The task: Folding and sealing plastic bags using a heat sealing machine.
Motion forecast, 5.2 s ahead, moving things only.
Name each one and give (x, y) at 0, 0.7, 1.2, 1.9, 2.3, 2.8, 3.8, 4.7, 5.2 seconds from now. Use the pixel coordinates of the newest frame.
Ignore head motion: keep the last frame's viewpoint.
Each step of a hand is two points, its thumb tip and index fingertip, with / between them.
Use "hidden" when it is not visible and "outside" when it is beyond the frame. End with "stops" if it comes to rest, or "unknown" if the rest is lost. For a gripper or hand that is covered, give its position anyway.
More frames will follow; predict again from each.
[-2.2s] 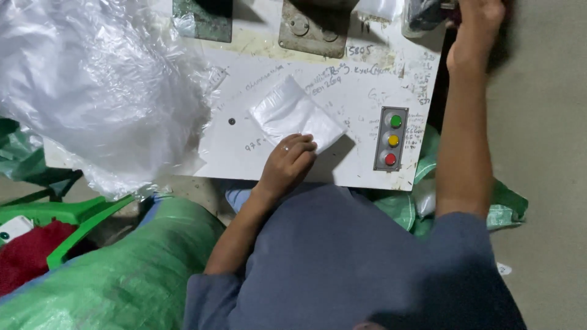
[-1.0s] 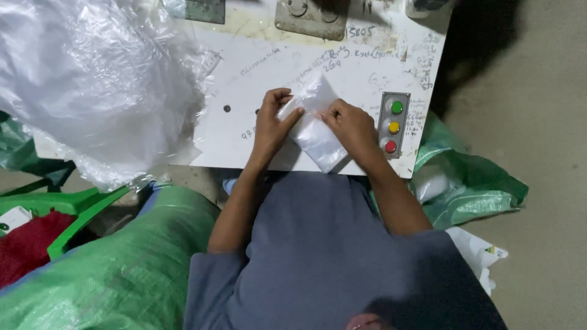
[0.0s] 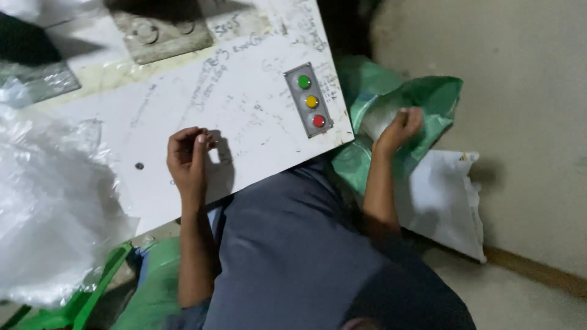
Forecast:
stack of translucent plastic bags: hidden outside outside (233, 46) (204, 213) (242, 205) (195, 177) (225, 140) (223, 145)
stack of translucent plastic bags: hidden (27, 12) outside (139, 161) (82, 182) stops
left hand: (202, 136)/(197, 130) (56, 119)/(55, 99) outside (123, 141)/(116, 140) (221, 208)/(171, 180) (240, 218)/(216, 206) (207, 171)/(193, 157) (43, 249)/(57, 251) (57, 236)/(66, 242)
right hand: (398, 110)/(410, 109) (240, 42)/(252, 22) outside outside (288, 226)/(273, 211) (261, 182)/(243, 190) (249, 165)/(231, 124) (242, 144)/(244, 123) (239, 152)/(240, 133)

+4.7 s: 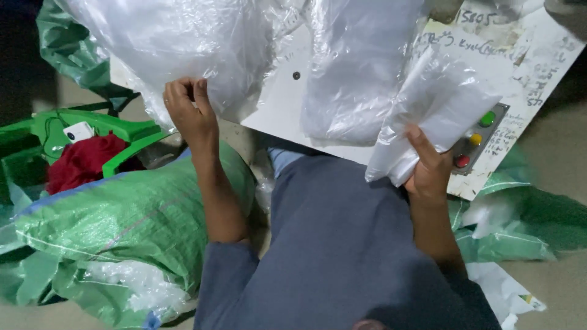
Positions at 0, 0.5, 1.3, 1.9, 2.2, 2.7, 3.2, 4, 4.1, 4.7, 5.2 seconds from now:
stack of translucent plastic bags: (431, 115) (422, 117) (397, 104) (381, 95) (405, 143) (371, 147) (371, 147) (371, 147) (371, 147) (392, 137) (379, 140)
stack of translucent plastic bags: (358, 69) (358, 69) (358, 69) (358, 69) (358, 69) (408, 68) (378, 134) (394, 116) (431, 83) (497, 74) (381, 104)
single clear plastic bag: hidden (194, 62) (338, 86) (393, 104) (415, 143) (371, 147) (371, 147) (371, 147) (371, 147) (392, 137) (378, 141)
left hand: (196, 80)/(197, 90) (219, 80)/(218, 90) (357, 120)/(356, 123) (439, 177)/(435, 169) (373, 123)/(374, 105) (364, 51)/(354, 60) (334, 164)/(339, 174) (336, 113)/(320, 88) (355, 122)/(336, 88) (357, 137)/(350, 127) (357, 113)/(354, 87)
right hand: (409, 126)/(424, 110) (398, 130)/(410, 115) (369, 151)/(361, 121) (384, 150)/(378, 127) (428, 137)/(438, 112) (437, 60)/(445, 40) (412, 152)/(420, 120) (387, 140)/(388, 121) (384, 128)/(388, 107) (451, 114)/(474, 97) (372, 128)/(381, 103)

